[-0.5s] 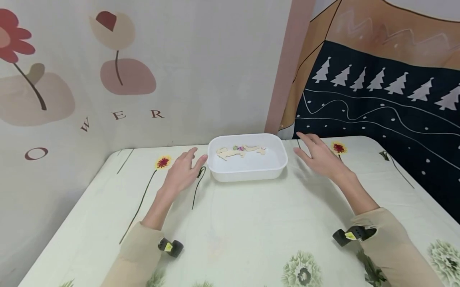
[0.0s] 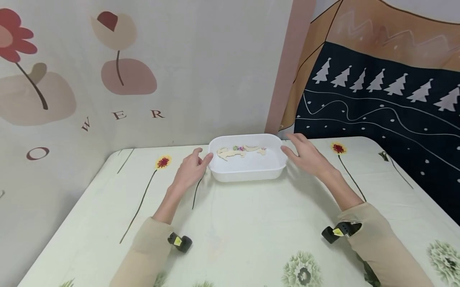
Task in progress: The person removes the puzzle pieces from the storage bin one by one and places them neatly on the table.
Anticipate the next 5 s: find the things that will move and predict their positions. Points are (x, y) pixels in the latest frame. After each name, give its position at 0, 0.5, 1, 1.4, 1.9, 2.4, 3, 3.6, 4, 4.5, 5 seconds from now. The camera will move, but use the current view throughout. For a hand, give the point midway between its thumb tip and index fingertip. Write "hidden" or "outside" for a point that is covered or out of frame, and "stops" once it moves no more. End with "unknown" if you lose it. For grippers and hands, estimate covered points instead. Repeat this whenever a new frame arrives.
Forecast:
white plastic storage bin: (247, 158) (247, 158) (245, 160) (245, 164) (246, 168) stops
small yellowish round puzzle piece: (262, 151) (262, 151) hidden hidden hidden hidden (258, 157) (261, 149) (268, 142) (281, 137) (289, 146)
left hand: (200, 152) (203, 153) (203, 156) (202, 160) (202, 165) stops
right hand: (278, 141) (266, 143) (255, 146) (251, 151) (255, 158) (257, 163) (252, 157) (257, 150) (265, 144) (279, 138) (287, 147)

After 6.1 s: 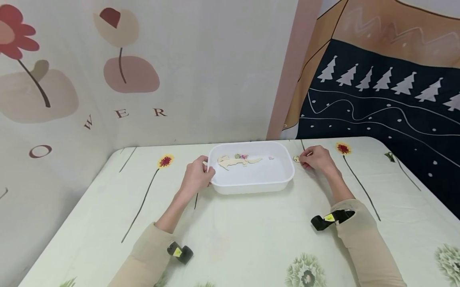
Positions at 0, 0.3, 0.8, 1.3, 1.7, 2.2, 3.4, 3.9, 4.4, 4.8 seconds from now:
tiny pale pink puzzle piece: (272, 158) (272, 158) (272, 158) (272, 158) (272, 158) (272, 158) hidden hidden (261, 170) (258, 167)
right hand: (295, 159) (296, 156) (296, 149) (292, 141) (283, 138) (266, 145) (258, 160) (255, 167) (256, 173) (253, 170)

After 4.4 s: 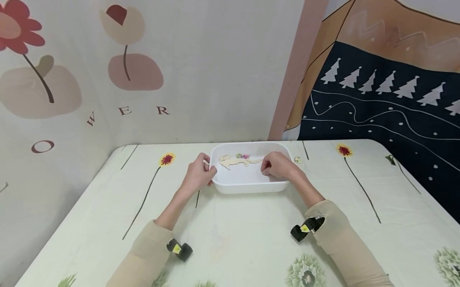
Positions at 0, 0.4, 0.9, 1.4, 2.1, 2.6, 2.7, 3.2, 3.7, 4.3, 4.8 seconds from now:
tiny pale pink puzzle piece: (263, 171) (260, 167) (261, 161) (277, 153) (299, 149) (308, 159) stops
right hand: (258, 173) (255, 170) (257, 161) (273, 154) (295, 149) (304, 158) (305, 159) (307, 162) (308, 160) (305, 153) (296, 147)

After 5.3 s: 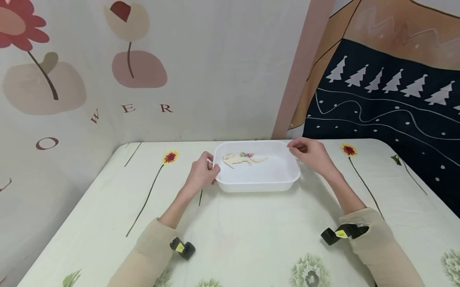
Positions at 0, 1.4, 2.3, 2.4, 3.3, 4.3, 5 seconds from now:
long curved purple puzzle piece: (260, 160) (259, 161) (256, 163) (256, 163) (266, 153) (303, 140) (321, 150)
right hand: (285, 149) (256, 161) (254, 161) (254, 160) (265, 147) (306, 133) (318, 140)

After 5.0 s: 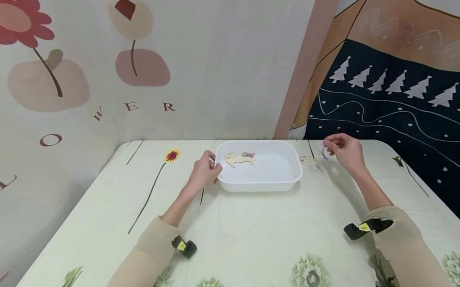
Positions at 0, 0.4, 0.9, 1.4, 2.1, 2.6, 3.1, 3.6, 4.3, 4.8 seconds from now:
long curved purple puzzle piece: (323, 150) (324, 157) stops
right hand: (320, 140) (320, 148) (319, 152) (318, 152) (322, 149) (315, 144) (301, 142) (282, 145) (256, 151) (245, 156)

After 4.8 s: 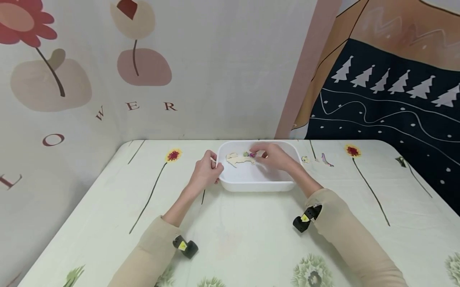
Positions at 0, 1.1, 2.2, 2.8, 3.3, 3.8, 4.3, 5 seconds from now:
small pink-purple puzzle piece: (252, 155) (258, 161) (275, 150) (304, 147) (321, 148) (333, 156) stops
right hand: (246, 156) (251, 163) (270, 151) (299, 146) (316, 149) (330, 157) (334, 160) (335, 158)

